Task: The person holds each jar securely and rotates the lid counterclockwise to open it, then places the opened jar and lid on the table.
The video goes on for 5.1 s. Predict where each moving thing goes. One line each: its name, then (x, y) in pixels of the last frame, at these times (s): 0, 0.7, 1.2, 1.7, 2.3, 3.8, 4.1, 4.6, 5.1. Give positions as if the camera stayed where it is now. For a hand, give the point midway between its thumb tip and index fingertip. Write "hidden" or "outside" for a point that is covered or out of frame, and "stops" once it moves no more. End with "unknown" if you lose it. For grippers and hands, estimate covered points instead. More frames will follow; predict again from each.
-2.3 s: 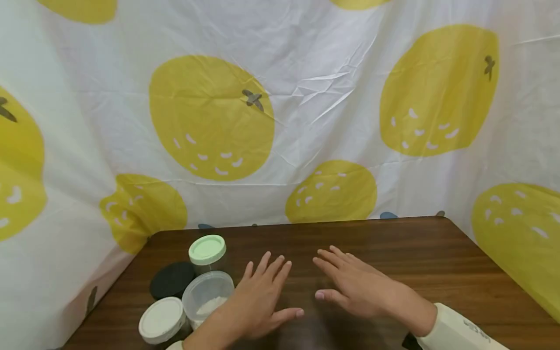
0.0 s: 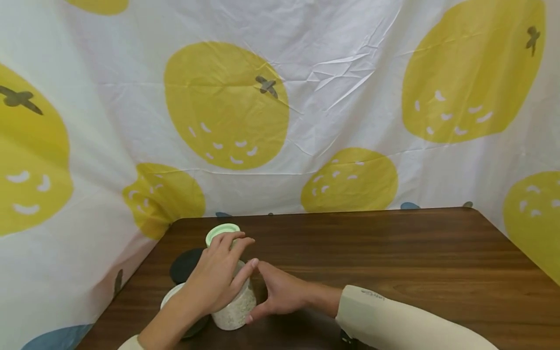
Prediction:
clear jar of oats: (231, 307) (233, 309) (245, 305) (277, 281) (307, 260) (313, 264) (315, 269) stops
translucent plastic lid: hidden (234, 284) (244, 282) (268, 264) (304, 240) (308, 246) (310, 248) (310, 251) (310, 253)
left hand: (254, 245) (253, 243) (259, 242) (260, 238) (278, 253) (307, 261) (309, 260) (310, 262) (311, 265)
right hand: (241, 279) (226, 283) (240, 280) (272, 264) (306, 242) (294, 225) (291, 238) (293, 246) (293, 249)

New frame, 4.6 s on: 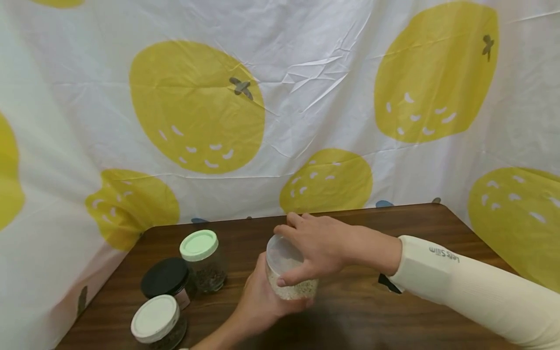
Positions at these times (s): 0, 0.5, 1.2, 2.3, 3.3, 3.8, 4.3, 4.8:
right hand: (272, 250) (272, 254) (270, 258) (270, 265) (261, 245) (266, 246) (270, 251) (278, 260)

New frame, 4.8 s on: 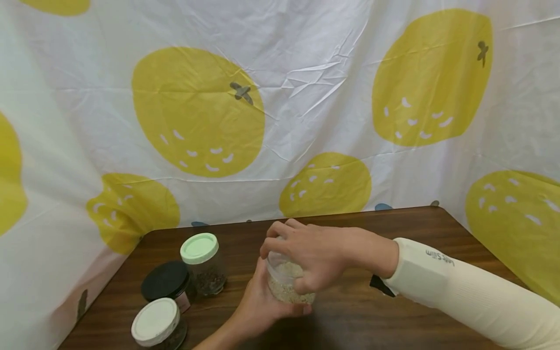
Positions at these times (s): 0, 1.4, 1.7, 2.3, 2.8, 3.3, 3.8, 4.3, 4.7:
right hand: (278, 262) (272, 253) (274, 256) (284, 262) (262, 243) (272, 248) (272, 253) (276, 259) (278, 262)

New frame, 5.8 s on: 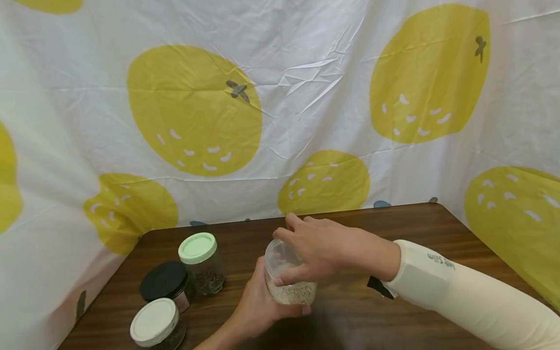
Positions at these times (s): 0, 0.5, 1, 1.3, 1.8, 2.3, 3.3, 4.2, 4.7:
clear jar of oats: (291, 280) (293, 282) (294, 284) (295, 285) (295, 283) (294, 277) (292, 270) stops
translucent plastic lid: (288, 258) (292, 260) (293, 264) (294, 263) (294, 259) (301, 220) (333, 256) (331, 269) (331, 271)
right hand: (272, 253) (276, 257) (283, 264) (287, 266) (289, 265) (290, 221) (312, 248) (308, 260) (308, 264)

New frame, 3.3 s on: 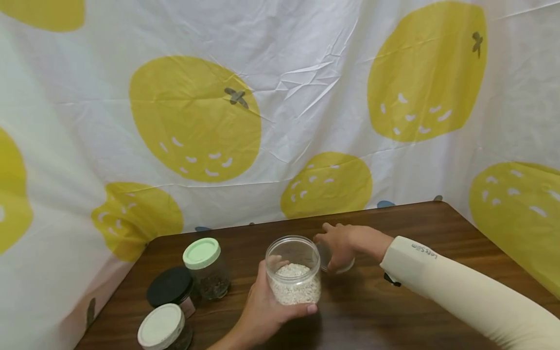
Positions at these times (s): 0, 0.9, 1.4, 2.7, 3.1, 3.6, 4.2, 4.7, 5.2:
clear jar of oats: (293, 272) (290, 271) (290, 271) (291, 272) (293, 272) (293, 272) (288, 257) (295, 229) (302, 224)
translucent plastic lid: (336, 258) (334, 271) (334, 274) (327, 272) stops
left hand: (294, 273) (291, 272) (291, 273) (291, 274) (294, 272) (294, 272) (285, 266) (285, 270) (291, 286)
right hand: (315, 251) (311, 262) (311, 267) (301, 220) (298, 235) (298, 239) (297, 225) (310, 202) (317, 202)

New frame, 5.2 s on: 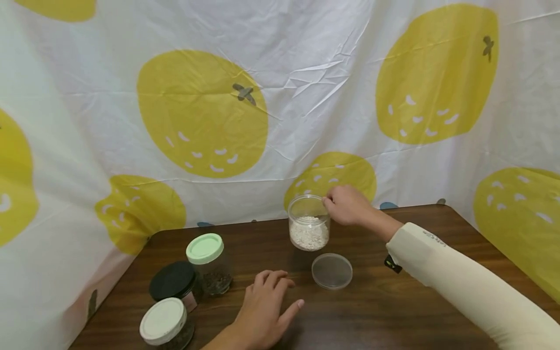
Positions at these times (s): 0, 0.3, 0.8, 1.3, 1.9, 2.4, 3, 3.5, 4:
clear jar of oats: (309, 223) (312, 225) (320, 225) (323, 226) stops
left hand: (295, 284) (298, 284) (298, 291) (299, 290) (298, 291) (301, 293) (302, 295) (305, 296) (308, 293)
right hand: (321, 202) (324, 205) (330, 206) (332, 208) (332, 213) (314, 197) (239, 214) (213, 229) (206, 226)

